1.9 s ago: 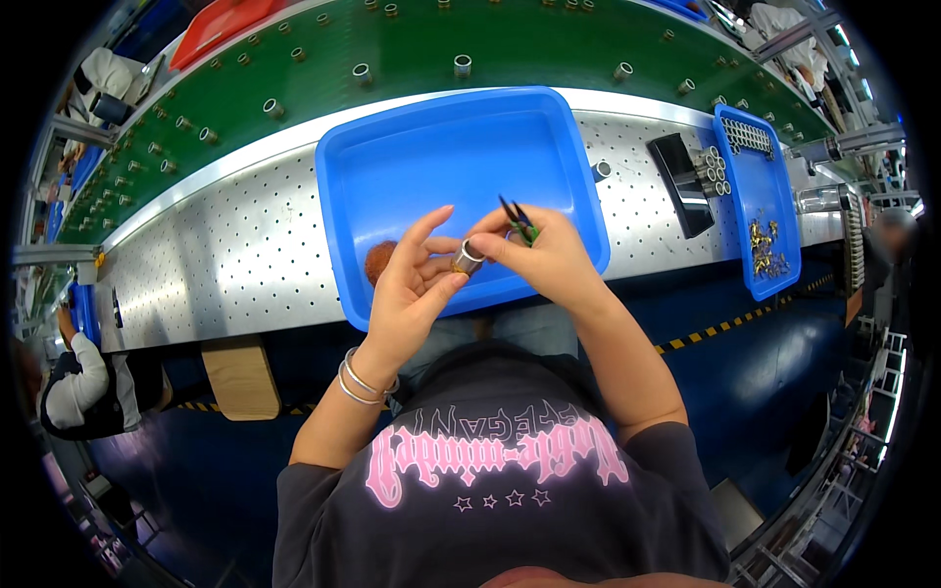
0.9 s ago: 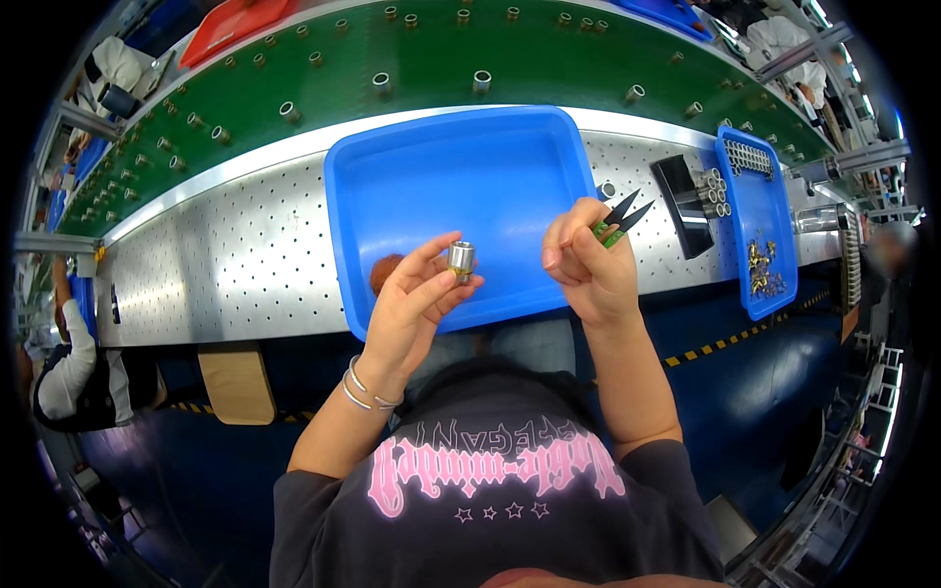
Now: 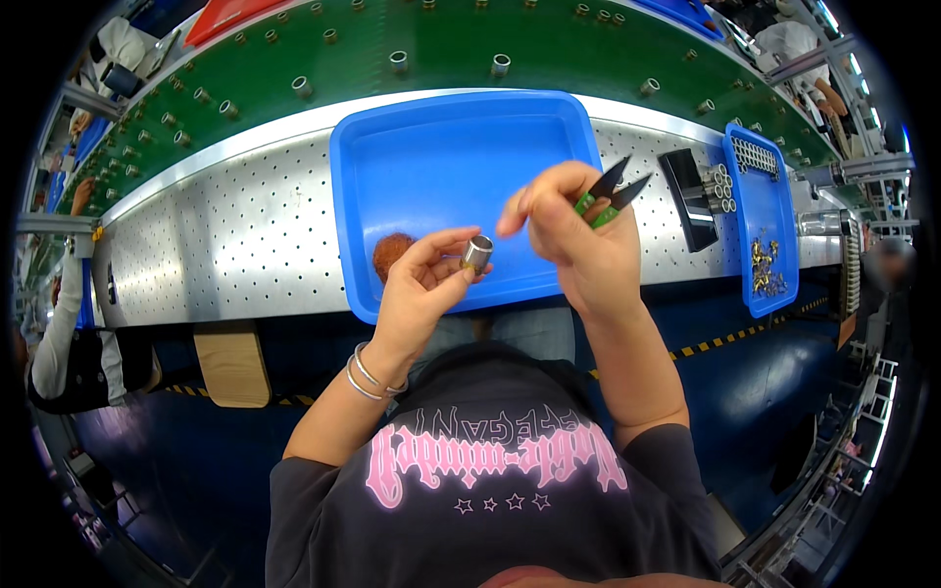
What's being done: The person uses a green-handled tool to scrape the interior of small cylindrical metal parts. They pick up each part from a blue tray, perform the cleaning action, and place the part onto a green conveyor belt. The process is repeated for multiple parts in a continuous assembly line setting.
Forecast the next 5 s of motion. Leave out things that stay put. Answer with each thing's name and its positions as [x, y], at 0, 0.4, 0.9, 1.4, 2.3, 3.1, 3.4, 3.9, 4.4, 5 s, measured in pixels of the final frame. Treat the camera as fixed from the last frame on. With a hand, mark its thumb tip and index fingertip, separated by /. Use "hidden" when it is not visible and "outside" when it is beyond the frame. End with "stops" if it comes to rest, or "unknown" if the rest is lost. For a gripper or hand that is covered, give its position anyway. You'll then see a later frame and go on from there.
green-handled snips: [609, 196] [505, 241] [498, 254] [506, 249] [499, 247] [534, 250] [556, 225] [507, 254] [512, 255] [636, 193]
cylindrical metal part: [476, 253] [450, 228] [452, 231] [453, 234] [458, 237] [472, 249] [464, 236] [456, 235] [459, 237] [451, 229]
left hand: [472, 268]/[474, 229] [447, 245]/[443, 206] unknown
right hand: [544, 196]/[524, 201] [492, 246]/[495, 226] [490, 258]/[494, 245] [481, 260]/[489, 240] [492, 251]/[489, 233] [521, 257]/[519, 233] [524, 240]/[535, 206] [495, 256]/[498, 241] [497, 257]/[499, 244] [615, 191]/[618, 182]

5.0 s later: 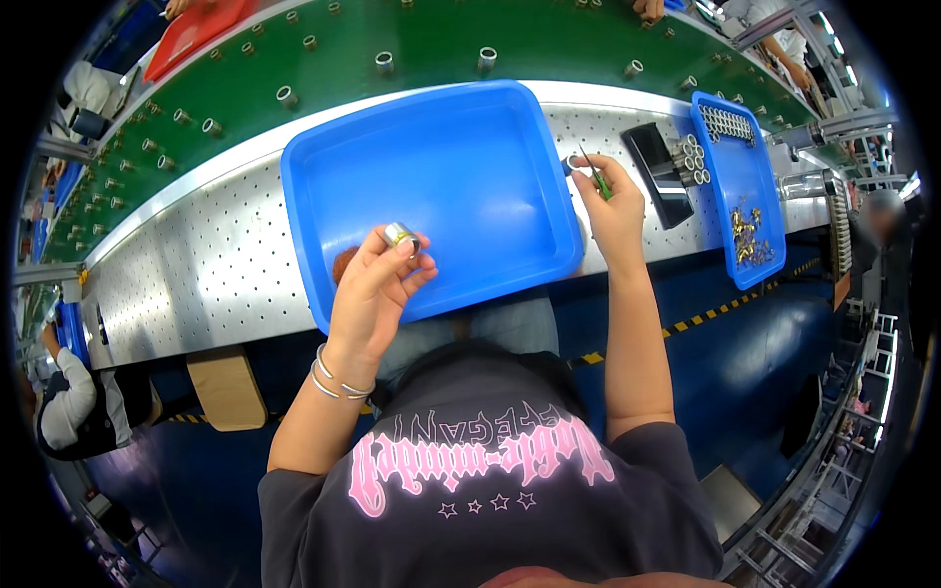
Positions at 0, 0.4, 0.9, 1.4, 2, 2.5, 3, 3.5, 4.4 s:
green-handled snips: [595, 175] [602, 172] [369, 201] [261, 246] [254, 223] [227, 214] [253, 242] [475, 183] [372, 70]
cylindrical metal part: [400, 238] [398, 206] [246, 242] [241, 270] [196, 262] [199, 249] [200, 236] [164, 226] [166, 232]
cylindrical metal part: [570, 163] [576, 159] [337, 219] [265, 255] [243, 240] [219, 234] [208, 224] [171, 215] [169, 215]
left hand: [401, 241]/[408, 233] [387, 213]/[402, 202] [252, 249]/[243, 248] [250, 272]/[244, 271] [203, 265]/[198, 265] [212, 256]/[196, 244] [211, 235]/[201, 217] [175, 214]/[161, 199] [275, 128]/[276, 121]
right hand: [572, 176]/[575, 166] [587, 161]/[590, 158] [355, 213]/[354, 204] [267, 252]/[270, 243] [249, 235]/[251, 226] [224, 231]/[227, 224] [263, 246]/[264, 241] [451, 191]/[455, 177] [357, 75]/[361, 70]

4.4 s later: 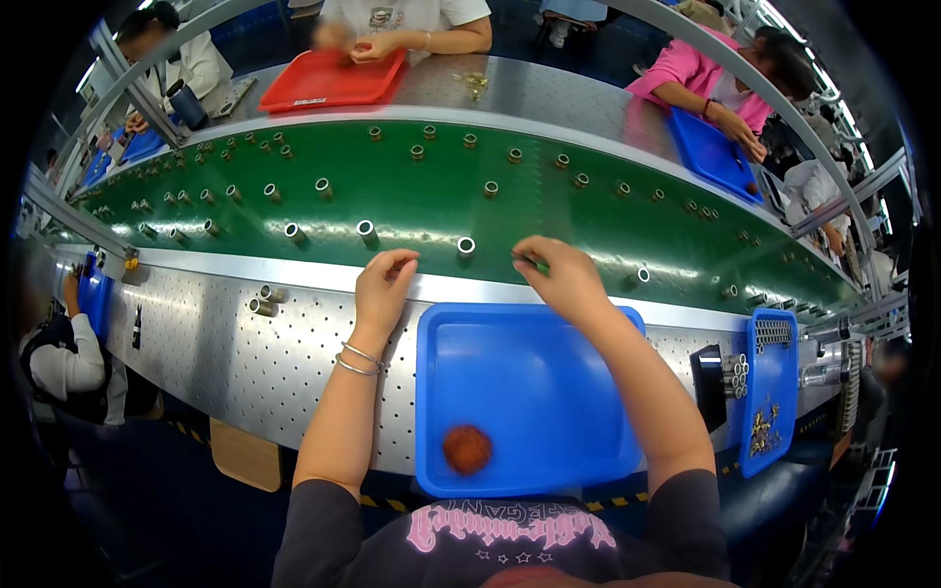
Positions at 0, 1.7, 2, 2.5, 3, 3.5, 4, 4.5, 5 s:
green-handled snips: [534, 263] [515, 122] [491, 109] [350, 180] [520, 279] [573, 404] [596, 434] [617, 430] [616, 436]
cylindrical metal part: [322, 187] [322, 187] [322, 187] [322, 194] [459, 307] [533, 450] [569, 475] [574, 469] [578, 470]
left hand: [413, 265]/[415, 256] [458, 286]/[457, 284] [459, 287]/[457, 289] [459, 289]/[458, 286] [433, 293]/[443, 287] [515, 436]/[517, 388] [545, 454]/[544, 414] stops
right hand: [520, 263]/[522, 257] [499, 130]/[513, 122] [480, 119]/[490, 108] [346, 189]/[351, 185] [491, 295]/[490, 293] [542, 413]/[542, 396] [560, 450]/[565, 441] [584, 443]/[578, 439] [586, 447]/[583, 442]

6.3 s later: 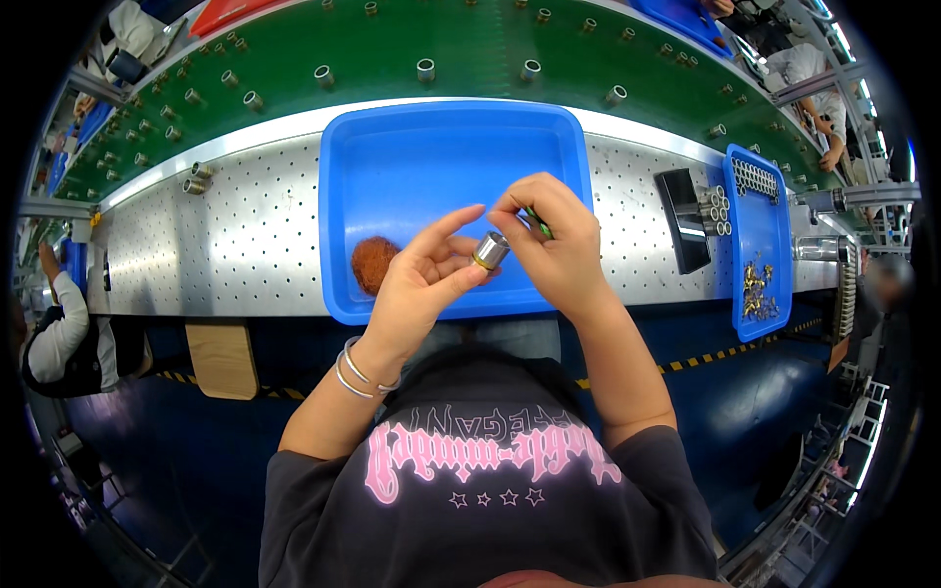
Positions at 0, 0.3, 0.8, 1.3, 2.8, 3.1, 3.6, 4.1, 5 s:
green-handled snips: [535, 222] [586, 176] [608, 205] [600, 224] [502, 245] [488, 236] [496, 236] [503, 237] [492, 254]
cylindrical metal part: [490, 251] [468, 236] [460, 230] [461, 237] [450, 226] [443, 227] [447, 226] [450, 226] [451, 239]
left hand: [482, 267]/[477, 210] [458, 253]/[460, 207] [454, 246]/[454, 205] [459, 257]/[457, 214] [446, 249]/[441, 202] [440, 240]/[438, 197] [434, 235]/[441, 197] [438, 235]/[446, 199] [457, 258]/[461, 209]
right hand: [499, 215]/[510, 209] [538, 182]/[544, 184] [542, 213]/[548, 208] [527, 234]/[531, 229] [485, 251]/[489, 229] [464, 256]/[472, 232] [475, 247]/[483, 224] [495, 245]/[492, 223] [492, 254]/[490, 233]

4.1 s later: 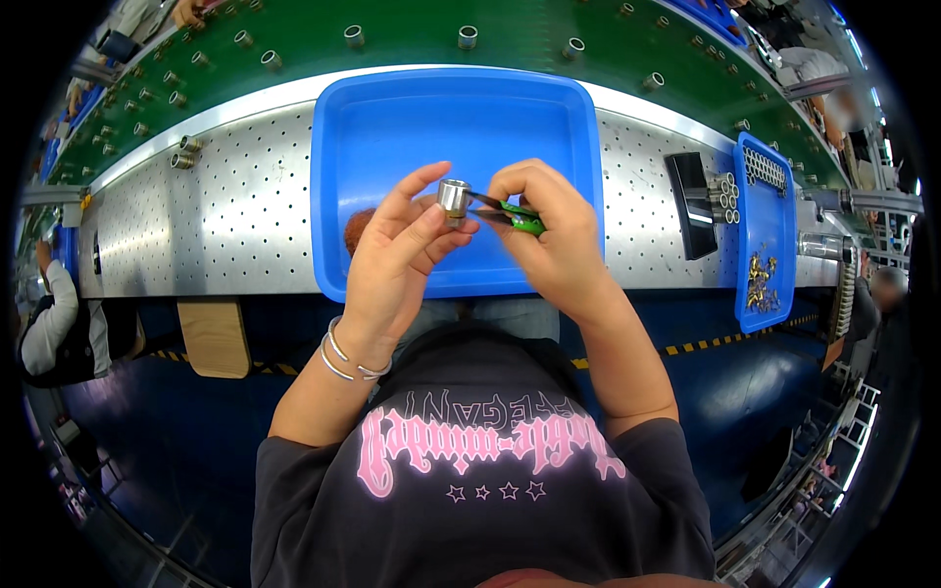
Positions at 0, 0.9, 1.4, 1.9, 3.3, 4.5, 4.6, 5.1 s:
green-handled snips: [509, 213] [497, 231] [552, 208] [504, 224] [564, 195] [522, 219] [544, 189] [482, 190]
left hand: [439, 209]/[448, 170] [458, 233]/[463, 181] [455, 234]/[464, 184] [451, 226]/[440, 168] [442, 214]/[448, 165] [458, 234]/[444, 173] [455, 231]/[438, 172] [444, 223]/[439, 174]
right hand: [500, 221]/[497, 198] [497, 231]/[496, 209] [526, 213]/[533, 174] [488, 227]/[490, 209] [530, 200]/[534, 181] [500, 224]/[510, 209] [525, 192]/[536, 173] [455, 198]/[455, 194]

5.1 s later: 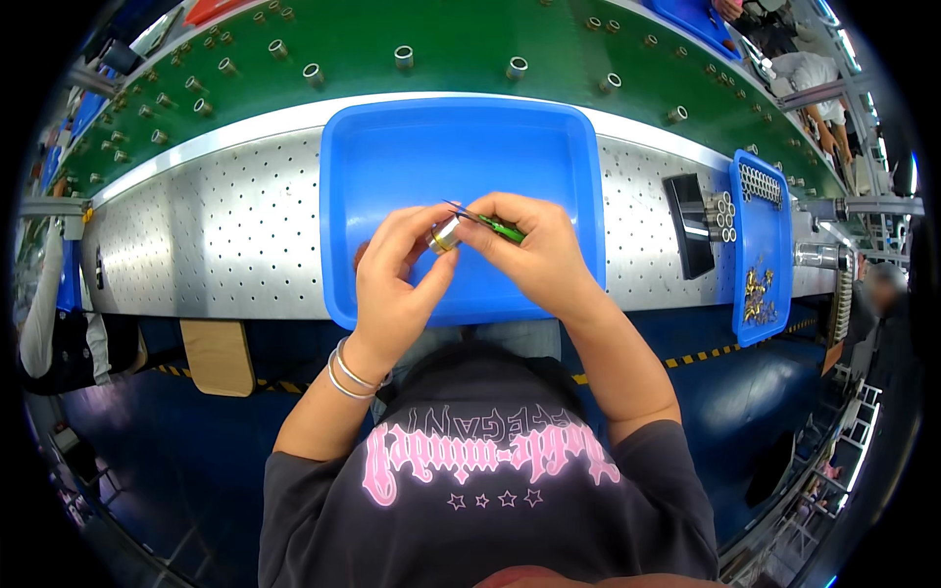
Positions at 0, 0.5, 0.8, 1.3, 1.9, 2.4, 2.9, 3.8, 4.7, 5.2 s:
green-handled snips: [490, 223] [481, 60] [488, 77] [421, 168] [530, 238] [508, 272] [558, 259] [568, 248] [643, 231] [636, 227]
cylindrical metal part: [445, 234] [469, 65] [485, 65] stops
cylindrical metal part: [276, 49] [276, 49] [281, 52] [371, 123] [471, 248] [467, 270] [465, 251] [479, 257] [475, 244] [485, 258]
left hand: [453, 254]/[447, 208] [317, 99]/[310, 75] [289, 61]/[273, 41] [380, 148]/[376, 93] [463, 260]/[473, 218] [470, 276]/[459, 212] [458, 261]/[460, 217] [475, 279]/[469, 225] [466, 261]/[465, 213] [478, 273]/[480, 227]
right hand: [464, 231]/[464, 227] [473, 65]/[480, 60] [467, 75]/[468, 72] [428, 175]/[398, 135] [493, 245]/[484, 234] [477, 268]/[482, 261] [509, 271]/[508, 271] [525, 258]/[528, 260] [597, 225]/[582, 228] [582, 216]/[565, 214]

